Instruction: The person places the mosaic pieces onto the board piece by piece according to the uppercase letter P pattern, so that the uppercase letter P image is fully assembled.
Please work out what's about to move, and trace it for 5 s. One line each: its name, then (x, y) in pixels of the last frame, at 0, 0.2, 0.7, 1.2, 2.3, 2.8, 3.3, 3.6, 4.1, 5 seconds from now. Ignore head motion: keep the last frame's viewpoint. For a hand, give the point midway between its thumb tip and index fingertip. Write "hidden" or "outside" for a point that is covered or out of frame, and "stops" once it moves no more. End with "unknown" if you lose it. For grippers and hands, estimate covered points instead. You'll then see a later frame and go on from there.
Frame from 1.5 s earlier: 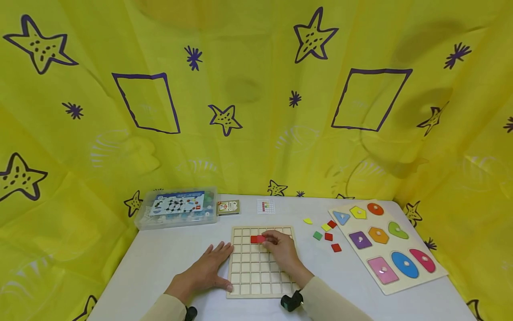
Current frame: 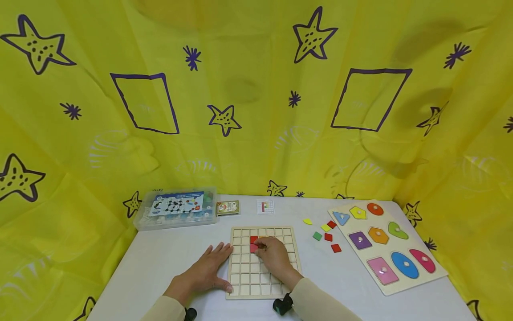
red square tile: (336, 248) (336, 248) (336, 248) (336, 248) (335, 249) (337, 252) (333, 254) (331, 254) (329, 255) (324, 245)
right hand: (258, 250) (258, 249) (259, 247) (266, 240) (338, 241) (342, 250) (339, 254) (336, 255) (335, 257) (330, 247)

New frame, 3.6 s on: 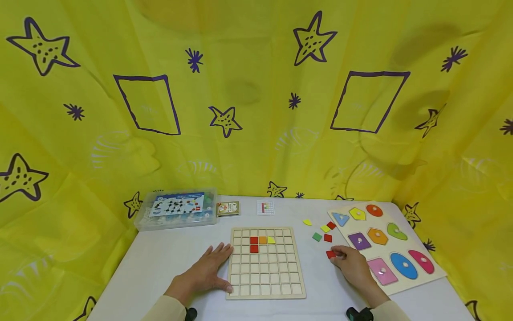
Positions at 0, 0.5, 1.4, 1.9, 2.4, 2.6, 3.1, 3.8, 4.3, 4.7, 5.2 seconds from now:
red square tile: (330, 254) (328, 255) (323, 245) (313, 240) (304, 236) (300, 236) (288, 236) (269, 244) (259, 250) (256, 256) (254, 258)
right hand: (336, 256) (335, 257) (330, 247) (319, 241) (310, 237) (306, 237) (293, 237) (274, 245) (264, 252) (260, 256) (258, 258)

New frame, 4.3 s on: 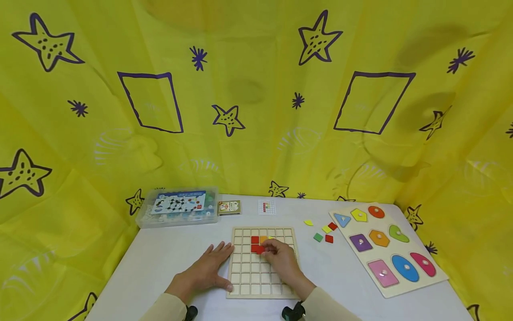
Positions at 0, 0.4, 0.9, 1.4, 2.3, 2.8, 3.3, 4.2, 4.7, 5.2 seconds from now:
right hand: (265, 252) (261, 256) (259, 258) (258, 259) (261, 254) (274, 245) (320, 235) (331, 245) stops

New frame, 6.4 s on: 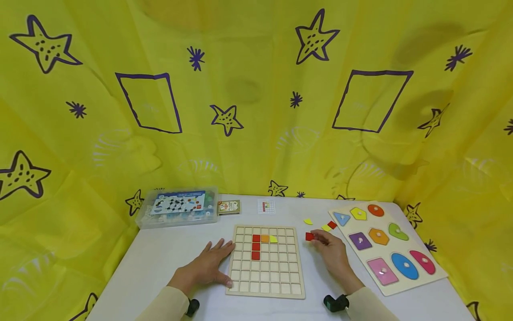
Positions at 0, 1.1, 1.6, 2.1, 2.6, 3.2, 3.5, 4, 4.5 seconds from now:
red square tile: (309, 236) (277, 245) (261, 257) (257, 263) stops
right hand: (316, 237) (282, 245) (266, 259) (260, 264) (259, 265) (259, 266) (259, 264) (264, 258) (301, 234)

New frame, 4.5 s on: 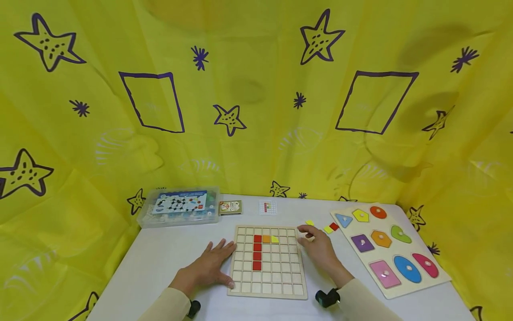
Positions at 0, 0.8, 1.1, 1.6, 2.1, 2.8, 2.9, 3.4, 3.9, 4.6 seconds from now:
red square tile: (334, 226) (334, 226) (334, 226) (331, 236) (326, 242) (326, 237) (326, 236) (323, 235) (317, 233) (304, 237)
yellow square tile: (328, 229) (328, 229) (328, 229) (323, 234) (318, 235) stops
right hand: (303, 235) (341, 226) (340, 227) (335, 237) (333, 242) (332, 240) (332, 239) (329, 237) (323, 235) (309, 237)

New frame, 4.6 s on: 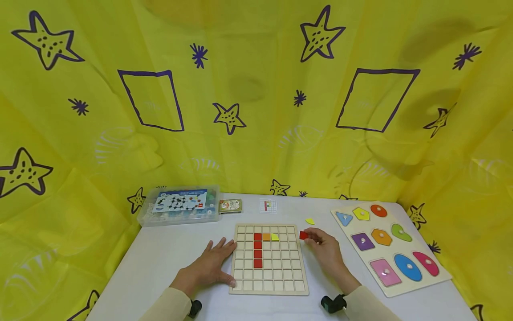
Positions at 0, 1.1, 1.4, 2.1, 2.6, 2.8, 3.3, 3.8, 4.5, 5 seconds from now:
red square tile: (304, 235) (267, 262) (262, 269) (258, 274) stops
right hand: (309, 236) (271, 264) (265, 271) (262, 276) (261, 275) (262, 274) (270, 261) (288, 246) (312, 236) (319, 235)

